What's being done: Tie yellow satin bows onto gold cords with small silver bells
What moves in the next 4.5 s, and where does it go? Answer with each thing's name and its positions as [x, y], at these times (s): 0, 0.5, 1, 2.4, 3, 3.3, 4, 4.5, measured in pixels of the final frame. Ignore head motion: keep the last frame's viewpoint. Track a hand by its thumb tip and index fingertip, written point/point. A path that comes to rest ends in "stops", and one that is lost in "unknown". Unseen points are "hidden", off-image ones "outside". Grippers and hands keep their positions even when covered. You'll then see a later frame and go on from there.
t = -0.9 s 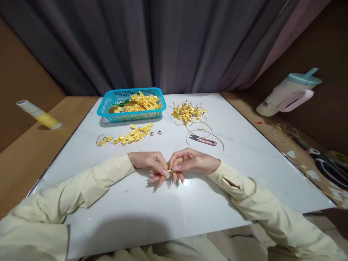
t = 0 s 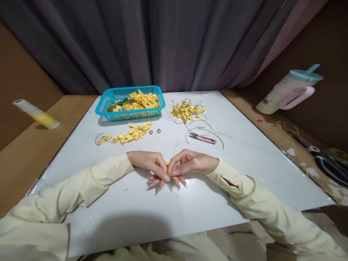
yellow satin bow with gold cord and silver bell: [168, 170] [168, 168] [169, 169] [169, 169] [169, 169] [169, 168] [168, 167] [170, 161]
left hand: [170, 180]/[163, 192] [171, 179]/[164, 190] [171, 169]/[169, 185] [170, 176]/[162, 188] [170, 175]/[162, 187] [171, 173]/[163, 188] [169, 178]/[161, 190] [172, 149]/[172, 159]
right hand: [173, 174]/[170, 177] [172, 174]/[168, 177] [174, 170]/[170, 172] [173, 174]/[169, 176] [172, 174]/[169, 176] [173, 174]/[169, 176] [171, 176]/[167, 178] [178, 153]/[175, 160]

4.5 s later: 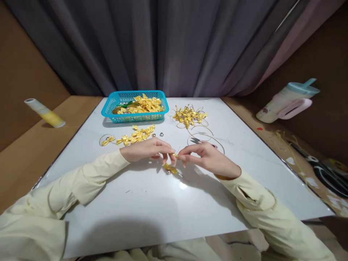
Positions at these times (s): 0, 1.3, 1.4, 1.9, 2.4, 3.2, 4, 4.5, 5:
left hand: [175, 153]/[175, 163] [178, 167]/[177, 169] [177, 165]/[178, 167] [180, 162]/[180, 165] [183, 165]/[178, 168] [177, 160]/[171, 169] [176, 162]/[171, 168] [177, 163]/[172, 170] [176, 160]/[170, 168]
right hand: [180, 157]/[178, 163] [181, 168]/[182, 178] [181, 167]/[180, 174] [182, 163]/[181, 169] [184, 163]/[182, 170] [182, 162]/[183, 169] [180, 161]/[181, 159] [181, 167]/[183, 159] [183, 165]/[182, 157]

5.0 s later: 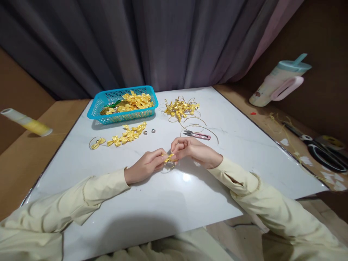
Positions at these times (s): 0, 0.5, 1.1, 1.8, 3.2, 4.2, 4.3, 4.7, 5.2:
yellow satin bow with gold cord and silver bell: [170, 158] [169, 157] [172, 160] [169, 156] [166, 149] [166, 147] [166, 147] [165, 146] [163, 144]
left hand: [168, 155]/[163, 164] [168, 158]/[165, 165] [169, 160]/[164, 166] [168, 156]/[162, 162] [164, 150]/[161, 157] [162, 149]/[160, 155] [162, 148]/[161, 155] [162, 149]/[161, 155] [160, 148]/[159, 153]
right hand: [174, 159]/[174, 151] [173, 159]/[174, 152] [170, 144]/[164, 145] [169, 127]/[164, 124] [172, 158]/[171, 160] [165, 167]/[165, 171] [165, 165]/[163, 167] [173, 149]/[172, 150] [169, 157]/[167, 159]

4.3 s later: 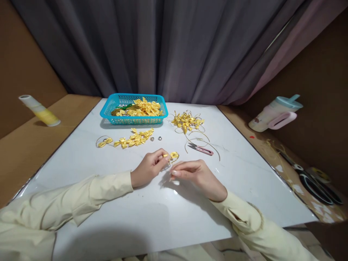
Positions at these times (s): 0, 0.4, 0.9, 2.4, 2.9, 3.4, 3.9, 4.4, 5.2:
yellow satin bow with gold cord and silver bell: [173, 156] [174, 156] [171, 153] [170, 150] [170, 150] stops
left hand: [170, 157]/[167, 163] [170, 158]/[168, 164] [168, 156]/[166, 161] [169, 151]/[167, 157] [170, 151]/[167, 157] [170, 151]/[167, 157] [170, 151]/[167, 157] [170, 150]/[166, 157] [169, 149]/[166, 154]
right hand: [174, 174]/[171, 176] [182, 160]/[180, 160] [176, 167]/[174, 168] [178, 170]/[173, 168] [179, 166]/[178, 162] [185, 159]/[188, 160] [187, 155]/[186, 152] [181, 164]/[181, 166] [181, 164]/[182, 165]

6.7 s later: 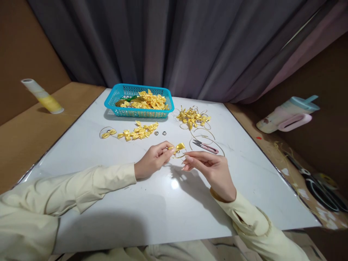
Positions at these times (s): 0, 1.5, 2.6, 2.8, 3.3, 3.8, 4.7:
yellow satin bow with gold cord and silver bell: [178, 148] [179, 149] [179, 149] [179, 149] [180, 150] [180, 152] [181, 156]
left hand: [177, 150]/[174, 155] [177, 151]/[174, 156] [176, 152]/[174, 157] [178, 152]/[175, 157] [177, 153]/[175, 158] [178, 154]/[175, 159] [179, 158]/[174, 164]

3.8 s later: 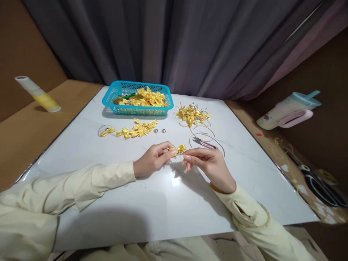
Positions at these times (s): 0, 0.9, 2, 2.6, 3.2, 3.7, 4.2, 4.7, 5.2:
yellow satin bow with gold cord and silver bell: [179, 149] [180, 153] [182, 154] [181, 157] [181, 156] [181, 156] [181, 157] [182, 156] [179, 151]
right hand: [184, 156]/[182, 158] [192, 157]/[184, 160] [193, 157]/[185, 160] [198, 161]/[185, 164] [191, 158]/[185, 162] [185, 160]/[185, 164] [184, 161]/[185, 164] [183, 160]/[186, 162] [188, 153]/[189, 153]

